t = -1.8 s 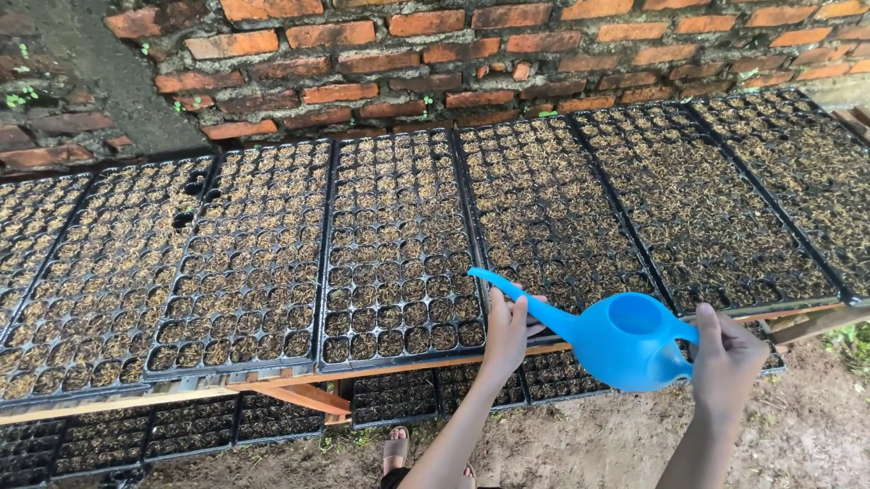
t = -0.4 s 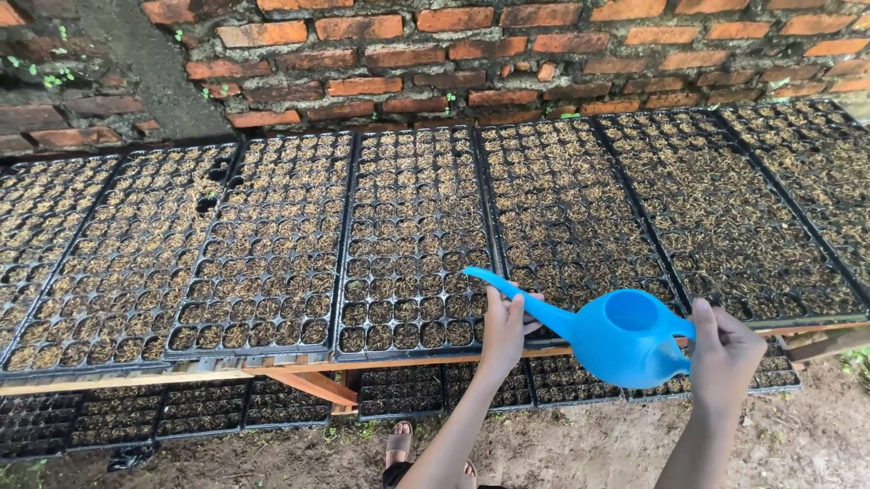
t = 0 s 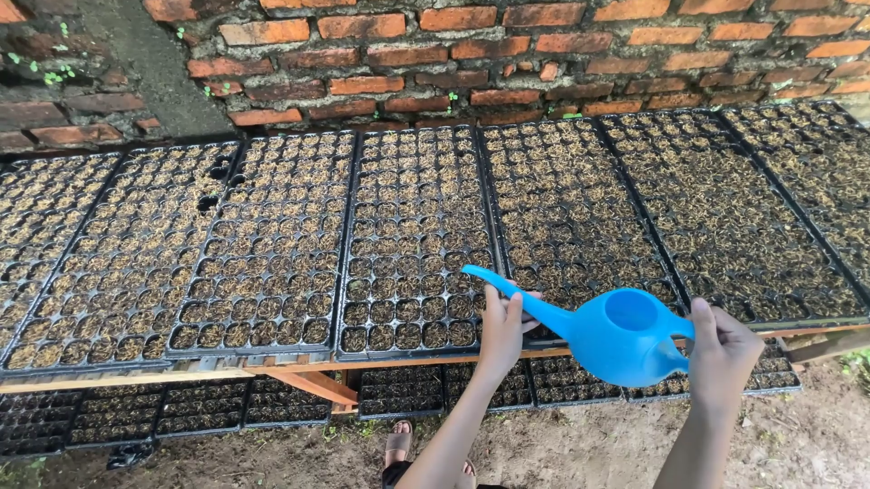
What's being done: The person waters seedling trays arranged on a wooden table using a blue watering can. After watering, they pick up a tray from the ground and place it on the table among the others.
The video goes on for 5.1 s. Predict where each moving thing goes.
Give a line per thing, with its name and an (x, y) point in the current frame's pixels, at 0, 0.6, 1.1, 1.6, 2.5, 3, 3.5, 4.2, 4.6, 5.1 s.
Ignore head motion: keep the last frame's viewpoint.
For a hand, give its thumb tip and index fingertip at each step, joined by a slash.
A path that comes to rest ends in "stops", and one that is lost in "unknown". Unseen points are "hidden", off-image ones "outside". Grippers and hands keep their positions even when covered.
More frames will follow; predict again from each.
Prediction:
blue watering can: (623, 338) (600, 330) (590, 325) (571, 320) (548, 309) (532, 303) (516, 298) (505, 295) (518, 297) (574, 320)
left hand: (518, 291)/(516, 280) (497, 291)/(494, 280) (488, 287)/(486, 275) (470, 289)/(467, 275) (449, 284)/(445, 272) (434, 282)/(426, 268) (420, 280)/(419, 271) (410, 282)/(408, 271) (422, 276)/(420, 264) (474, 269)/(476, 259)
right hand: (701, 301)/(699, 352) (669, 289)/(665, 334) (658, 285)/(655, 330) (633, 275)/(640, 324) (604, 260)/(612, 308) (585, 255)/(592, 299) (565, 248)/(567, 289) (547, 244)/(558, 288) (570, 251)/(580, 294) (636, 293)/(654, 334)

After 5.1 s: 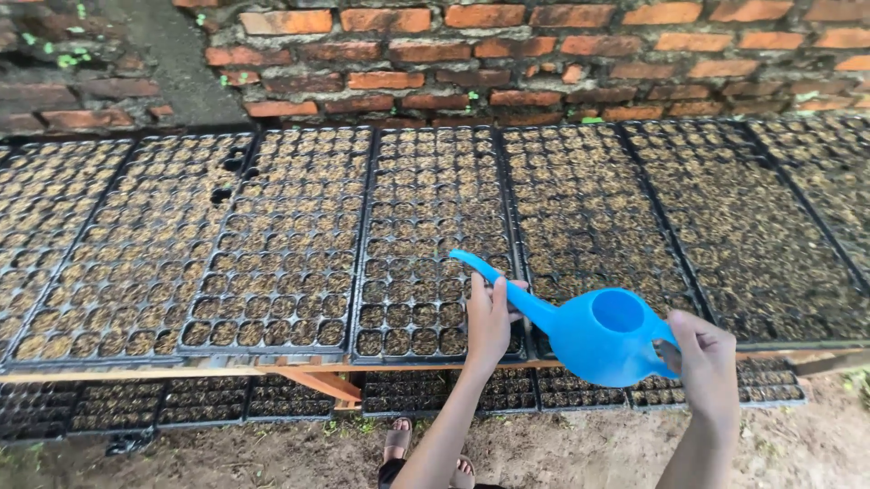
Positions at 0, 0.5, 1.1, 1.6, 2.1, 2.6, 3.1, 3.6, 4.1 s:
blue watering can: (606, 337) (667, 389) (686, 406) (683, 407) (664, 397) (656, 395) (655, 395) (642, 386) (631, 378)
left hand: (503, 279)/(502, 268) (562, 296)/(570, 303) (571, 324)/(580, 332) (565, 326)/(573, 340) (545, 325)/(554, 330) (538, 324)/(548, 330) (538, 324)/(548, 331) (525, 319)/(535, 321) (513, 318)/(522, 318)
right hand: (674, 313)/(692, 357) (732, 394)/(721, 411) (752, 393)/(762, 436) (743, 393)/(752, 431) (722, 380)/(734, 421) (711, 375)/(717, 411) (709, 375)/(712, 409) (693, 365)/(693, 394) (679, 356)/(680, 384)

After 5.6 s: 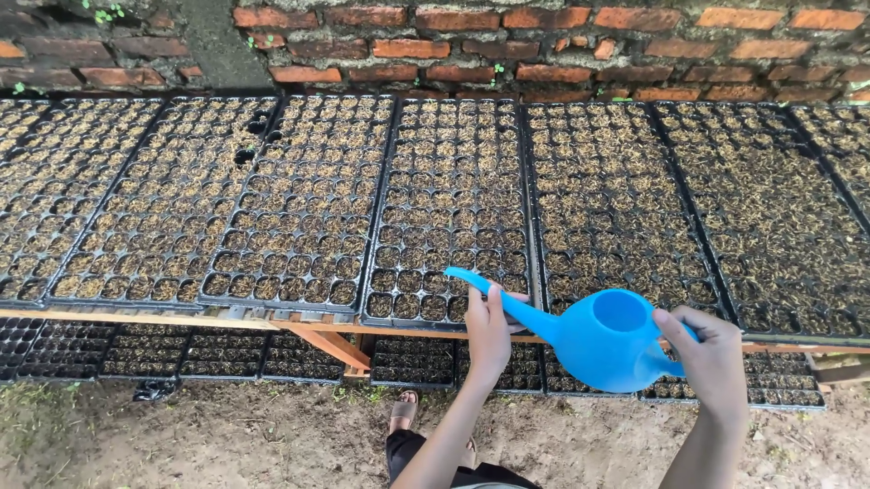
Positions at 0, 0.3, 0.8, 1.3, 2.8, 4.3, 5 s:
blue watering can: (610, 341) (593, 331) (583, 324) (580, 323) (547, 310) (693, 391) (689, 398)
left hand: (495, 286)/(505, 295) (478, 282)/(487, 279) (467, 278)/(477, 274) (464, 279)/(475, 279) (434, 277)/(445, 276) (576, 313)/(584, 320) (572, 323)/(580, 327)
right hand: (658, 315)/(664, 349) (637, 304)/(639, 331) (623, 296)/(626, 322) (619, 293)/(623, 321) (579, 278)/(586, 306) (784, 369)/(776, 420) (771, 375)/(772, 425)

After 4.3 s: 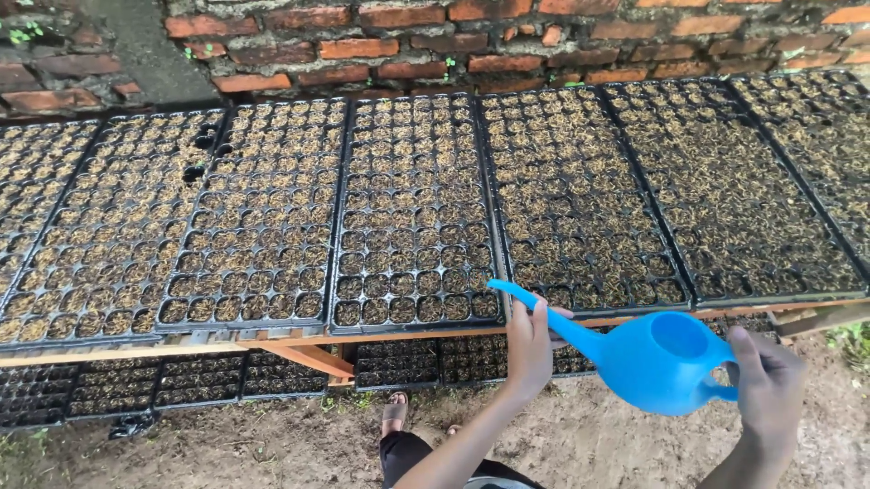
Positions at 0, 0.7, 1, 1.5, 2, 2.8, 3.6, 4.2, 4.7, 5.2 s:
blue watering can: (657, 363) (655, 370) (655, 369) (660, 371) (652, 364) (635, 353) (610, 343) (594, 338) (582, 334) (578, 332)
left hand: (541, 299)/(551, 305) (539, 310)/(548, 313) (539, 310)/(548, 313) (541, 312)/(550, 315) (531, 307)/(540, 310) (517, 308)/(526, 310) (492, 307)/(502, 310) (475, 302)/(487, 303) (461, 303)/(473, 301) (457, 301)/(470, 300)
right hand: (737, 332)/(735, 381) (727, 339)/(731, 386) (725, 341)/(727, 385) (729, 342)/(734, 387) (716, 333)/(723, 376) (697, 317)/(705, 360) (664, 305)/(678, 346) (645, 299)/(659, 340) (629, 292)/(639, 333) (626, 289)/(643, 329)

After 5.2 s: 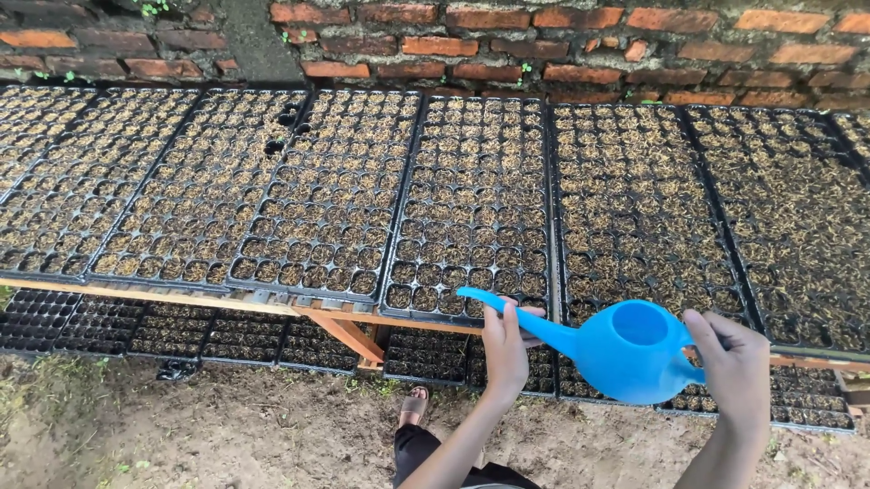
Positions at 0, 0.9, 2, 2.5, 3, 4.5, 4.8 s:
blue watering can: (631, 353) (598, 340) (599, 337) (593, 334) (569, 322) (555, 240) (565, 228)
left hand: (509, 302)/(520, 303) (479, 297)/(490, 296) (479, 296)/(491, 295) (474, 295)/(485, 290) (451, 292)/(464, 288) (545, 233)/(537, 212) (570, 214)/(561, 188)
right hand: (691, 317)/(703, 361) (652, 303)/(662, 343) (649, 299)/(655, 338) (643, 295)/(656, 336) (611, 282)/(630, 322) (595, 240)/(582, 269) (602, 234)/(585, 264)

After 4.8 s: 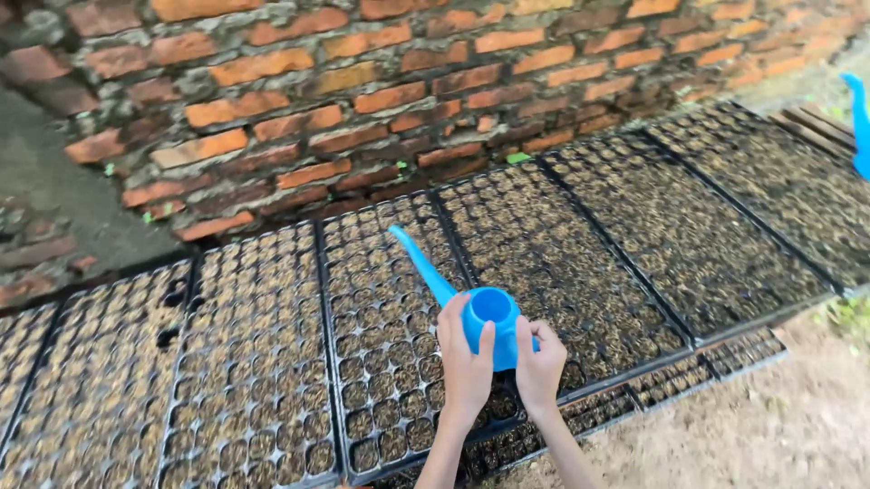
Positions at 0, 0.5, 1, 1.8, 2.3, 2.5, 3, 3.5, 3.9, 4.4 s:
blue watering can: (489, 327) (542, 309) (637, 273) (813, 169) (818, 144) (824, 132) (804, 129) (812, 129) (824, 123) (822, 124)
left hand: (488, 320)/(470, 292) (538, 301)/(517, 285) (640, 227)/(633, 221) (866, 81)/(838, 85) outside/(863, 65) outside outside/(863, 72) outside/(866, 70) outside outside
right hand: (523, 319)/(521, 350) (588, 302)/(592, 323) (744, 252)/(746, 272) outside outside outside outside outside outside outside

